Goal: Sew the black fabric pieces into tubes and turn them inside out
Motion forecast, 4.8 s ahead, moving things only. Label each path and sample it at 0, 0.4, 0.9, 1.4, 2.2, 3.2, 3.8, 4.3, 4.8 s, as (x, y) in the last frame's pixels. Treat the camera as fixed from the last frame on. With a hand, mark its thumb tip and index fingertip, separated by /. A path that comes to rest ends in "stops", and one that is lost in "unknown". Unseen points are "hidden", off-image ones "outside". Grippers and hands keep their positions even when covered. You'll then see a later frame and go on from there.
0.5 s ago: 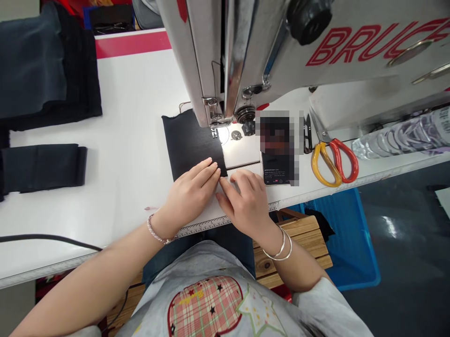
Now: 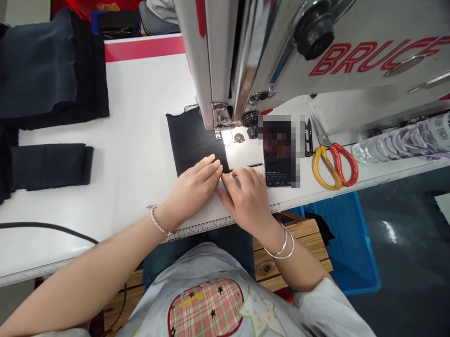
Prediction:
black fabric tube piece: (197, 143) (196, 138) (196, 137) (195, 137) (193, 136) (187, 118) (183, 112) stops
left hand: (215, 177)/(225, 168) (213, 171)/(225, 163) (212, 166)/(219, 162) (215, 167)/(224, 162) (213, 175)/(224, 162) (214, 157)/(220, 151) (211, 150)/(217, 147) stops
right hand: (220, 189)/(222, 177) (230, 176)/(227, 167) (224, 176)/(220, 168) (219, 178)/(219, 166) (224, 174)/(226, 163) (215, 155)/(226, 157) (219, 178)/(221, 163) (222, 181)/(221, 166) (222, 180)/(221, 166)

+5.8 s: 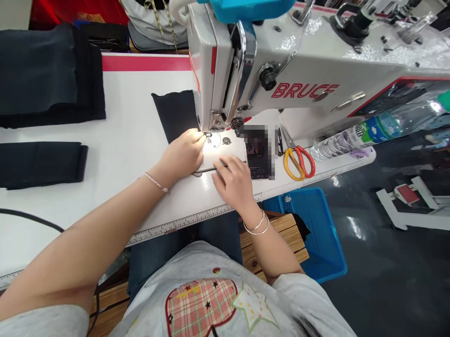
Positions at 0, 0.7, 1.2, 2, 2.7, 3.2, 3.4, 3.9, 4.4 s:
black fabric tube piece: (179, 120) (161, 142) (166, 198) (176, 204) (186, 210) (190, 219) (192, 217) (191, 217) (196, 218)
left hand: (200, 151)/(207, 150) (193, 169)/(201, 159) (210, 218)/(212, 206) (154, 191)/(144, 184) (162, 209)/(154, 176) (153, 219)/(144, 209) (153, 219)/(143, 215) (165, 231)/(154, 210) (172, 224)/(155, 196)
right hand: (214, 173)/(213, 164) (216, 172)/(214, 164) (226, 181)/(218, 175) (204, 225)/(199, 217) (204, 230)/(222, 186) (224, 223)/(237, 222) (224, 226)/(237, 223) (218, 241)/(231, 222) (221, 237)/(233, 222)

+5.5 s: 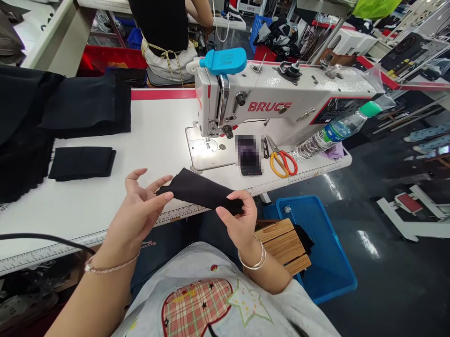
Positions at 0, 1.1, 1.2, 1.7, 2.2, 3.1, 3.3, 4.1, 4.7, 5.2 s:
black fabric tube piece: (199, 191) (196, 201) (196, 201) (198, 201) (200, 203) (197, 203) (197, 204) (195, 204) (186, 207) (183, 203)
left hand: (176, 194)/(156, 168) (186, 219)/(180, 207) (189, 216)/(182, 207) (194, 207)/(186, 200) (201, 209)/(195, 201) (195, 208)/(189, 201) (200, 209)/(196, 196) (170, 201)/(176, 198) (174, 207)/(175, 206) (188, 211)/(179, 204)
right hand: (218, 206)/(228, 200) (206, 218)/(216, 204) (208, 215)/(217, 205) (211, 212)/(219, 203) (212, 211)/(219, 202) (210, 210)/(215, 203) (208, 211)/(215, 202) (213, 201)/(220, 197) (206, 207)/(214, 204) (212, 206)/(223, 195)

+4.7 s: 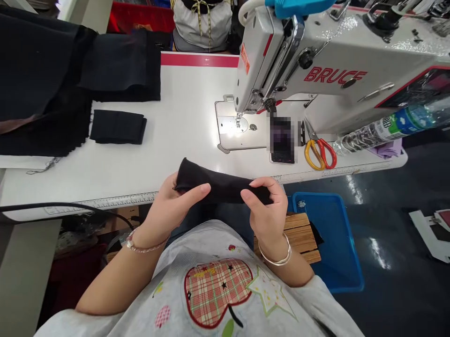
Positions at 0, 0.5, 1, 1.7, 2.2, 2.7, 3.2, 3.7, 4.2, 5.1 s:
black fabric tube piece: (221, 185) (217, 181) (220, 183) (231, 179) (231, 178) (229, 178) (231, 178) (232, 177) (226, 160) (226, 153)
left hand: (210, 183)/(208, 182) (221, 190)/(211, 182) (222, 191)/(211, 195) (224, 190)/(205, 203) (207, 193)/(197, 192) (218, 187)/(208, 181) (231, 182)/(225, 176) (231, 184)/(224, 184) (225, 173)/(214, 198) (224, 183)/(228, 165)
right hand: (241, 189)/(249, 187) (248, 189)/(259, 180) (246, 190)/(245, 182) (244, 188)/(251, 184) (244, 185)/(251, 184) (245, 185)/(252, 180) (245, 189)/(253, 182) (242, 187)/(249, 178) (226, 186)/(216, 175) (237, 176)/(229, 171)

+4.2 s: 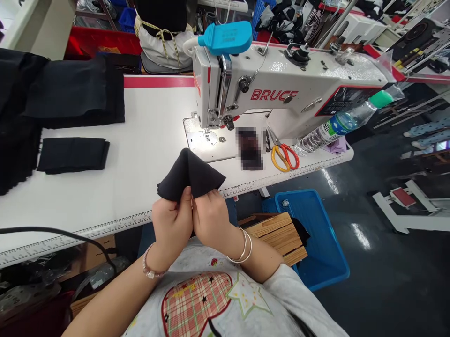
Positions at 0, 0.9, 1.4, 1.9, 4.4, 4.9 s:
black fabric tube piece: (190, 175) (188, 169) (180, 171) (172, 174) (167, 192) (172, 200)
left hand: (188, 189)/(179, 216) (190, 199)/(191, 180) (177, 198)/(185, 178) (170, 197)/(178, 189) unknown
right hand: (193, 201)/(183, 191) (202, 190)/(195, 185) (197, 193)/(182, 185) (191, 195)/(177, 189) (191, 205)/(188, 190) (207, 195)/(200, 179)

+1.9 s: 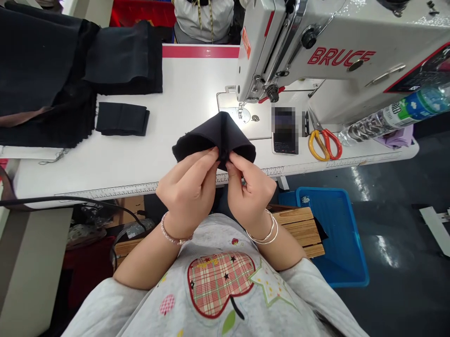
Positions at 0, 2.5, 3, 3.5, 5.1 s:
black fabric tube piece: (217, 139) (206, 159) (210, 168) (215, 186) (214, 226)
right hand: (233, 164)/(221, 155) (226, 177)/(225, 161) (240, 170)/(236, 153) (232, 173)/(232, 165) (219, 191)/(214, 199)

